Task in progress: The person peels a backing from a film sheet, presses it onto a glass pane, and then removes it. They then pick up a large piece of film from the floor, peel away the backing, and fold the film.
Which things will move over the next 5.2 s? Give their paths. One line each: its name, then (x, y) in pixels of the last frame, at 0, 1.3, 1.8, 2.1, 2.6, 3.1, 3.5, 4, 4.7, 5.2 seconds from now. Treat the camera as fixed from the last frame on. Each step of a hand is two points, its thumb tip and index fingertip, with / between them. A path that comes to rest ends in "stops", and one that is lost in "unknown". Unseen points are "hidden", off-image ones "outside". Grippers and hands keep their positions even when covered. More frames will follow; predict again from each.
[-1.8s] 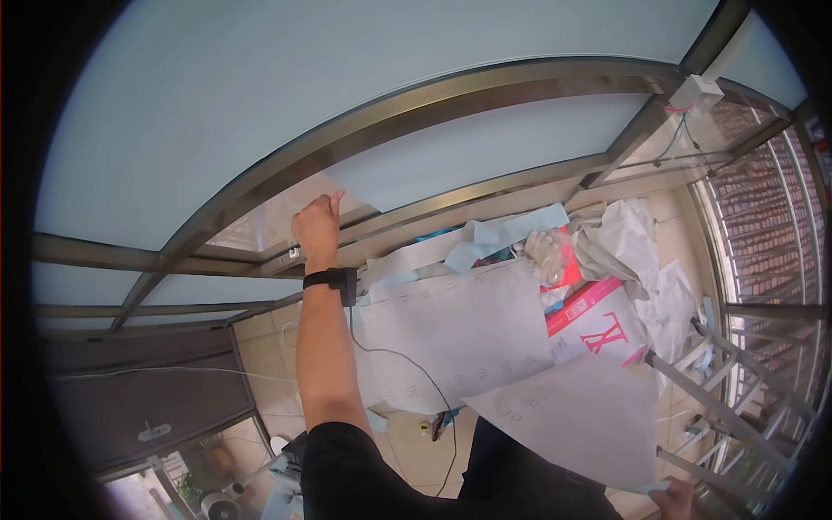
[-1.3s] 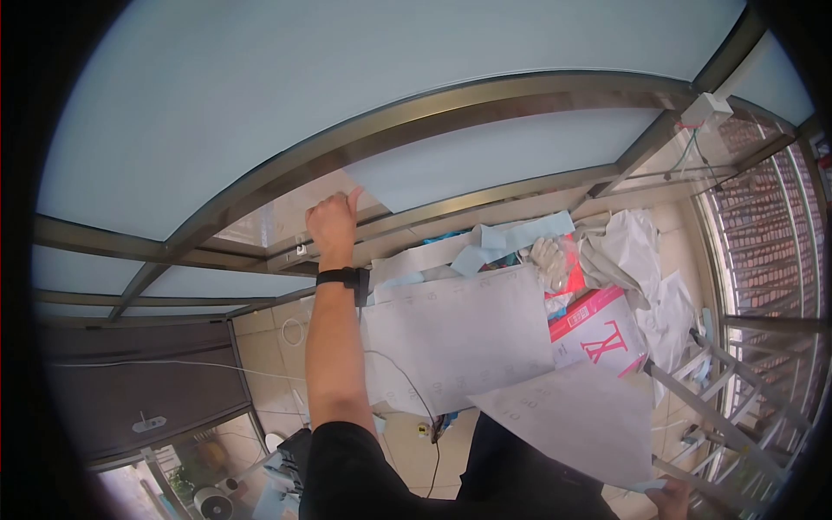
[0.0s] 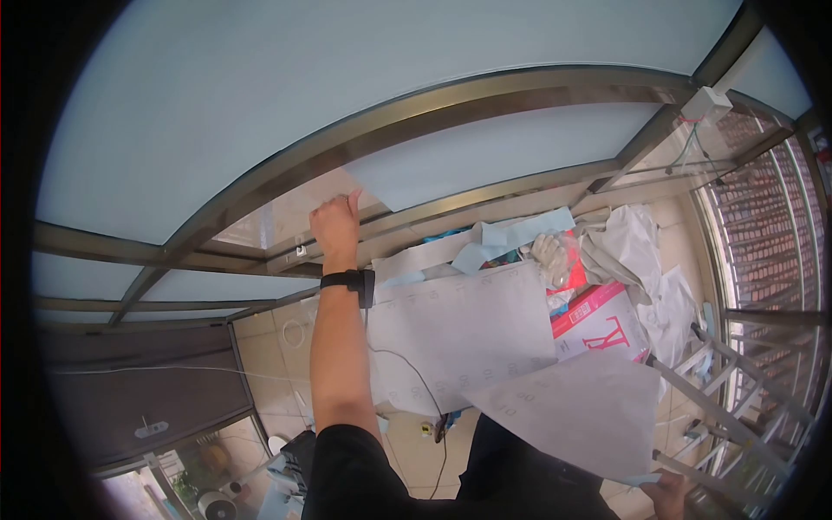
light blue film sheet with white backing: (582, 411) (576, 407) (568, 407) (569, 407) (564, 406) (543, 407) (535, 410) (520, 412) (527, 411) (533, 409)
left hand: (362, 188)/(345, 206) (397, 172)/(366, 196) (395, 169)/(370, 201) (388, 174)/(370, 201) (385, 179)/(371, 201) (382, 184)/(367, 203) (381, 183)/(367, 205) (377, 185)/(365, 204) (387, 179)/(372, 201) (403, 174)/(386, 195)
right hand: (645, 484)/(642, 480) (638, 482)/(637, 474) (633, 475)/(631, 472) (633, 472)/(631, 467) (629, 470)/(626, 466) (625, 466)/(640, 472) (625, 467)/(631, 470) (625, 471)/(623, 466) (623, 474)/(620, 469) (626, 479)/(623, 474)

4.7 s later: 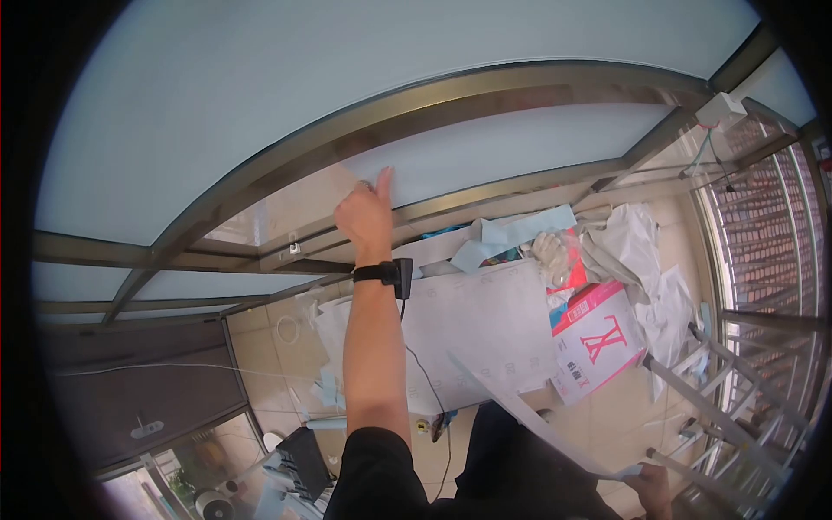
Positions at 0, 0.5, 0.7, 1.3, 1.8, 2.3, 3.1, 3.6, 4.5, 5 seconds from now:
light blue film sheet with white backing: (530, 417) (537, 415) (539, 417) (560, 424) (583, 425) (591, 428) (589, 437) (600, 440) outside outside
left hand: (387, 175)/(371, 198) (405, 170)/(386, 192) (412, 155)/(390, 180) (403, 161)/(384, 183) (423, 150)/(403, 170) (414, 174)/(408, 182) (449, 154)/(393, 166) (412, 166)/(367, 176) (491, 501)/(480, 489) (520, 519)/(513, 508)
right hand: (626, 480)/(623, 476) (628, 485)/(625, 480) (630, 483)/(627, 478) (631, 485)/(629, 481) (634, 484)/(632, 481) (633, 491)/(632, 489) (636, 490)/(633, 489) (642, 497)/(638, 496) outside outside

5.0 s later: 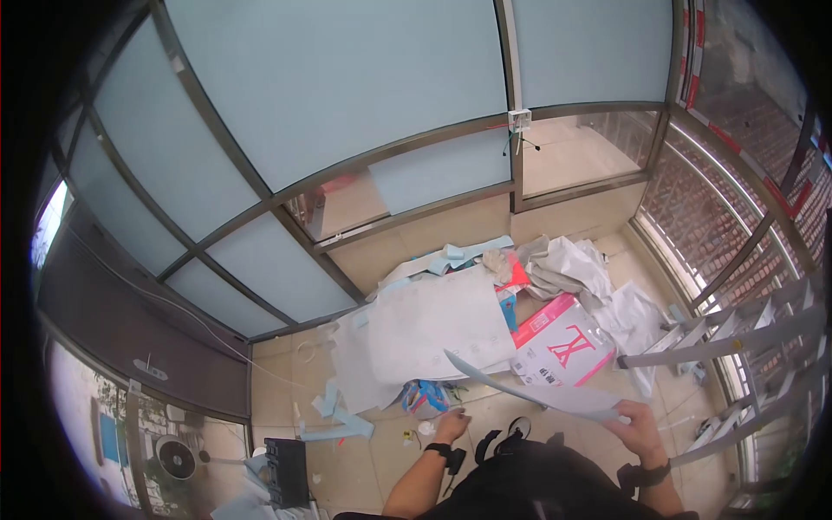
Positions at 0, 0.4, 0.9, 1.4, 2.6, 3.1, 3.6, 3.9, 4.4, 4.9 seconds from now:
light blue film sheet with white backing: (549, 394) (527, 496) outside outside hidden hidden hidden outside outside outside
left hand: (469, 419)/(463, 413) (459, 507)/(453, 498) outside outside unknown
right hand: (603, 424)/(605, 416) outside outside outside unknown

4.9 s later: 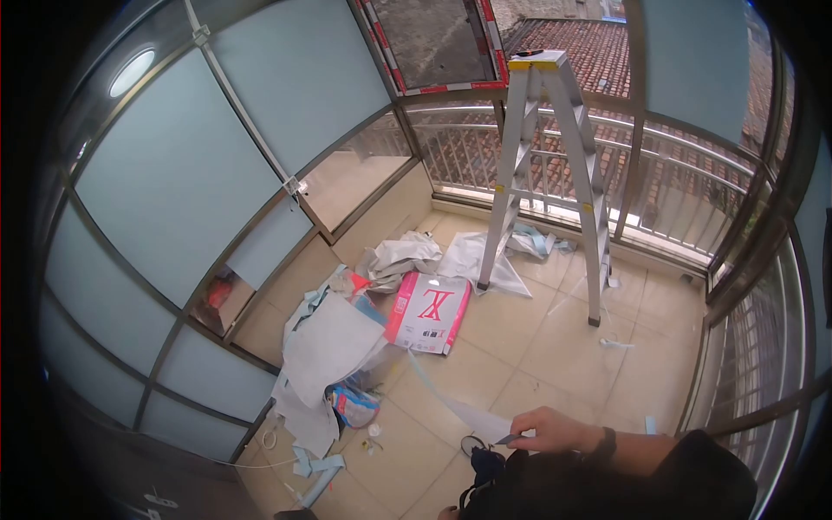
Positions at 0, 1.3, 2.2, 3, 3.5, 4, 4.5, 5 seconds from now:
light blue film sheet with white backing: (462, 407) (483, 417) (491, 408) (409, 371) (424, 394) (373, 363) (361, 373) (443, 389)
left hand: (462, 510)/(459, 514) (458, 504)/(456, 509) (430, 393)/(424, 375) (451, 411)/(451, 408) (429, 374)/(433, 368) (415, 378)/(421, 372) (414, 387)/(425, 384) (414, 402)/(420, 398)
right hand: (514, 444)/(514, 441) (518, 441)/(521, 437) (529, 426)/(532, 422) (469, 421)/(471, 417) (445, 376)/(446, 373) (436, 395)/(431, 398) (437, 392)/(430, 397) (430, 403)/(424, 406)

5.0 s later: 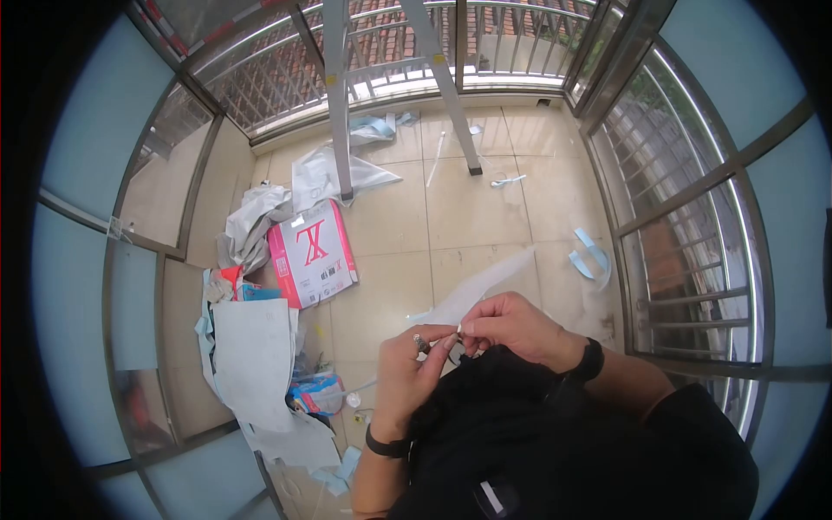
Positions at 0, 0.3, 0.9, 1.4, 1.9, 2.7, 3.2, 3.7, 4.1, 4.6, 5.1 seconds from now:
light blue film sheet with white backing: (468, 296) (469, 295) (474, 305) (476, 302) (478, 299) (474, 300) (430, 337) (415, 292) (395, 289) (398, 298) (469, 264)
left hand: (448, 339)/(452, 328) (448, 346)/(450, 341) (451, 347)/(451, 344) (453, 348)/(452, 345) (454, 349)/(452, 349) (452, 346)/(456, 348) (395, 277)/(394, 280) (353, 197)/(353, 193) (379, 219)/(377, 202) (352, 195)/(354, 176) (444, 320)/(441, 301)
right hand: (467, 325)/(461, 334) (464, 339)/(459, 348) (466, 343)/(461, 352) (467, 344)/(462, 352) (468, 349)/(465, 355) (468, 345)/(466, 353) (416, 274)/(417, 289) (382, 188)/(381, 204) (398, 181)/(390, 199) (366, 162)/(361, 180) (460, 301)/(450, 315)

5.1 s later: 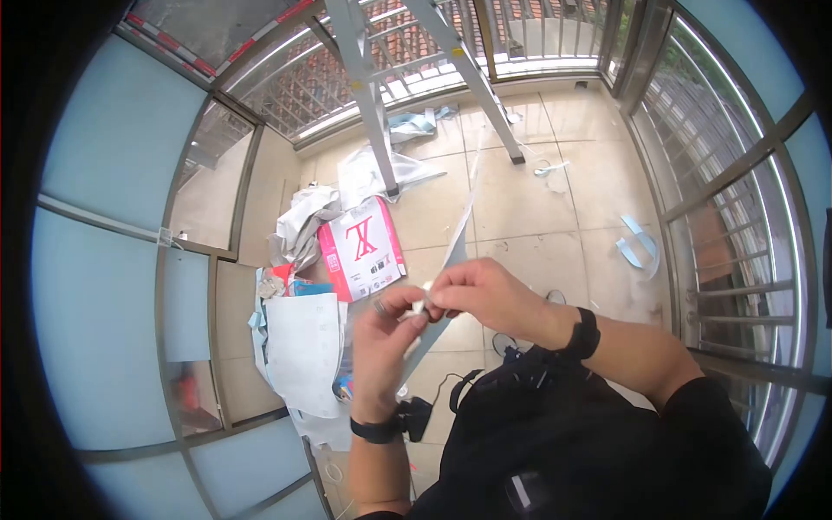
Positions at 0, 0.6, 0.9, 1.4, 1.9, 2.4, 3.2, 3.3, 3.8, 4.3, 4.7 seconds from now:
light blue film sheet with white backing: (449, 260) (447, 285) (435, 293) (432, 287) (437, 288) (441, 304) (447, 311) (449, 311) (450, 327) (450, 329) (449, 337)
left hand: (424, 315)/(422, 296) (446, 322)/(449, 326) (426, 315)/(424, 324) (439, 319)/(436, 326) (441, 317)/(436, 323) (437, 329)/(440, 327) (451, 327)/(451, 327) (448, 328)/(448, 328) (446, 344)/(455, 325) (439, 347)/(447, 324) (438, 350)/(452, 322)
right hand: (436, 297)/(429, 310) (465, 332)/(462, 339) (457, 328)/(458, 337) (449, 302)/(449, 303) (457, 321)/(460, 319) (470, 340)/(453, 322) (473, 335)/(469, 328) (476, 336)/(470, 327) (477, 347)/(465, 324) stops

